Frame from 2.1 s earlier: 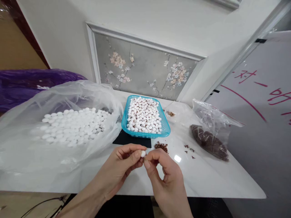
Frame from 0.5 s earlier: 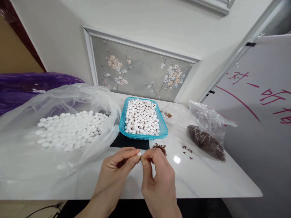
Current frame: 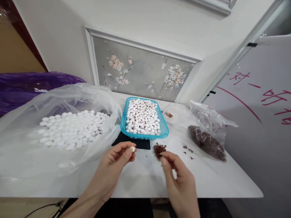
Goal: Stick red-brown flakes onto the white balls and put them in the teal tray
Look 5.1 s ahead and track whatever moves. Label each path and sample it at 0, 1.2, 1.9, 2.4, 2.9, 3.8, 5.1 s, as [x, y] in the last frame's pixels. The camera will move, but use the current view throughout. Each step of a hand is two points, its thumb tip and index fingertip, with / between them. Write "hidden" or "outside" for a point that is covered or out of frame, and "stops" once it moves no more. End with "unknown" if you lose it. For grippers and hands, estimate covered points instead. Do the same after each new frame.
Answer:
white ball: [133, 149] [142, 159] [140, 148] hidden hidden hidden hidden
white ball: hidden hidden hidden hidden [94, 129] [131, 160] [131, 155]
left hand: [134, 148]/[135, 147] [144, 161]/[146, 157] [140, 148]/[144, 146] [94, 135]/[104, 131] [93, 133]/[96, 130] [132, 156]/[132, 162] [131, 158]/[134, 153]
right hand: [164, 161]/[161, 157] [171, 148]/[166, 150] [171, 147]/[168, 149] [171, 153]/[172, 151] [144, 169]/[145, 175] [139, 162]/[136, 173] [156, 155]/[155, 151]

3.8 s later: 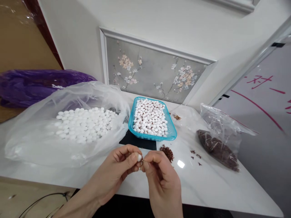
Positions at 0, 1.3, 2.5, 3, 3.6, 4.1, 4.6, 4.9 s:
white ball: [139, 157] [139, 153] [142, 154] [148, 132] hidden hidden hidden hidden
white ball: hidden hidden hidden hidden hidden [122, 149] [137, 159] [138, 158]
red-brown flake: hidden hidden hidden hidden hidden [143, 169] [140, 164] [141, 163]
left hand: [141, 154]/[141, 160] [140, 156]/[142, 151] [143, 155]/[145, 152] [148, 134]/[152, 131] [93, 132]/[103, 132] [121, 147]/[124, 144] [138, 154]/[140, 162] [139, 153]/[140, 162]
right hand: [148, 161]/[144, 171] [164, 155]/[163, 152] [173, 163]/[169, 166] [178, 165]/[175, 165] [169, 166]/[164, 165] [147, 170]/[145, 173] [145, 163]/[142, 171] [145, 163]/[142, 171]

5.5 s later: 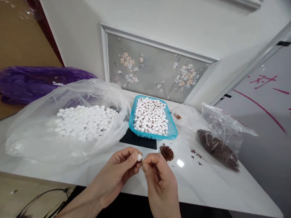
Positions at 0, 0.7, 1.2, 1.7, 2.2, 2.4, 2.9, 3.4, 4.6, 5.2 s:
white ball: [139, 157] [140, 160] [141, 159] [141, 155] [137, 154] [137, 156] [135, 156] [139, 158] [160, 140] hidden
red-brown flake: [142, 161] [142, 162] [142, 156] [143, 153] [137, 154] [135, 157] [134, 157] [138, 158] hidden hidden
left hand: [139, 152]/[140, 162] [141, 155]/[140, 164] [142, 156]/[141, 164] [142, 152]/[142, 159] [138, 156]/[140, 152] [136, 155]/[139, 155] [137, 157]/[138, 154] [140, 157]/[143, 156] [163, 148]/[168, 137] [157, 131]/[159, 114]
right hand: [146, 163]/[143, 170] [145, 162]/[143, 169] [145, 161]/[144, 164] [146, 156]/[146, 158] [149, 163]/[146, 166] [147, 164]/[144, 168] [147, 166]/[144, 171] [169, 143]/[166, 143] [173, 145]/[170, 146] [180, 145]/[175, 143]

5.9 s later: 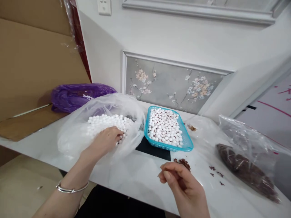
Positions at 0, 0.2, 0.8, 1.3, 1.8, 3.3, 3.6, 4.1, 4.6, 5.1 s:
white ball: hidden hidden [147, 156] [153, 165] [153, 166] [155, 166] stops
red-brown flake: hidden hidden [153, 179] [156, 172] [156, 172] [158, 171] [158, 169] [160, 167] [158, 167] hidden
left hand: [119, 136]/[124, 138] [120, 135]/[124, 137] [147, 160]/[151, 154] [153, 162]/[156, 162] [153, 160]/[156, 164] [155, 161]/[156, 166] [154, 161]/[156, 164] [156, 161]/[158, 165] [156, 165]/[157, 168] [157, 164]/[159, 166]
right hand: [166, 170]/[165, 170] [162, 170]/[163, 171] [158, 176]/[158, 175] [160, 174]/[159, 176] [159, 173]/[159, 177] [161, 173]/[161, 178] [161, 172]/[161, 177] [164, 170]/[164, 177] [162, 169]/[160, 176] [159, 165]/[160, 167]

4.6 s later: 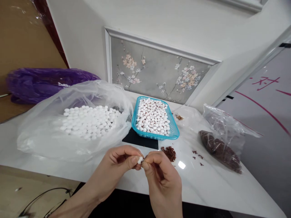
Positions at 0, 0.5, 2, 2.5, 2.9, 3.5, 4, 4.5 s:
white ball: [140, 160] [141, 158] hidden [134, 154] [139, 159] [144, 157] [141, 160] [140, 160]
left hand: [141, 159]/[142, 161] [142, 157]/[144, 159] [140, 160]/[146, 163] [134, 157]/[136, 152] [137, 161]/[139, 156] [140, 163]/[149, 157] [143, 162]/[145, 162] [141, 159]/[143, 162]
right hand: [147, 162]/[144, 170] [144, 158]/[145, 160] [144, 158]/[144, 163] [153, 158]/[151, 161] [143, 167]/[141, 156] [150, 163]/[148, 161] [150, 163]/[150, 170] [147, 164]/[147, 171]

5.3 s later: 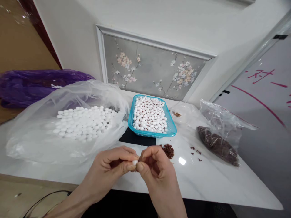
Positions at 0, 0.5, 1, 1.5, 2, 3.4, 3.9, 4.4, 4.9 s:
white ball: [135, 162] [134, 159] [136, 161] [133, 164] [133, 160] [135, 157] [133, 149] [131, 156] [134, 163]
red-brown flake: [137, 163] [136, 162] [134, 163] [132, 163] [130, 163] hidden [134, 151] [129, 158] [135, 164]
left hand: [136, 165]/[138, 166] [135, 158]/[137, 158] [134, 163]/[136, 162] [130, 165]/[135, 166] [131, 160]/[136, 159] [133, 161]/[140, 153] [132, 157]/[135, 146] [128, 157]/[132, 152] [133, 164]/[138, 158]
right hand: [139, 162]/[142, 163] [143, 164]/[142, 165] [138, 166]/[139, 173] [135, 162]/[136, 168] [145, 165]/[144, 159] [145, 160]/[137, 156] [143, 160]/[137, 149] [150, 165]/[145, 155] [151, 171]/[146, 167]

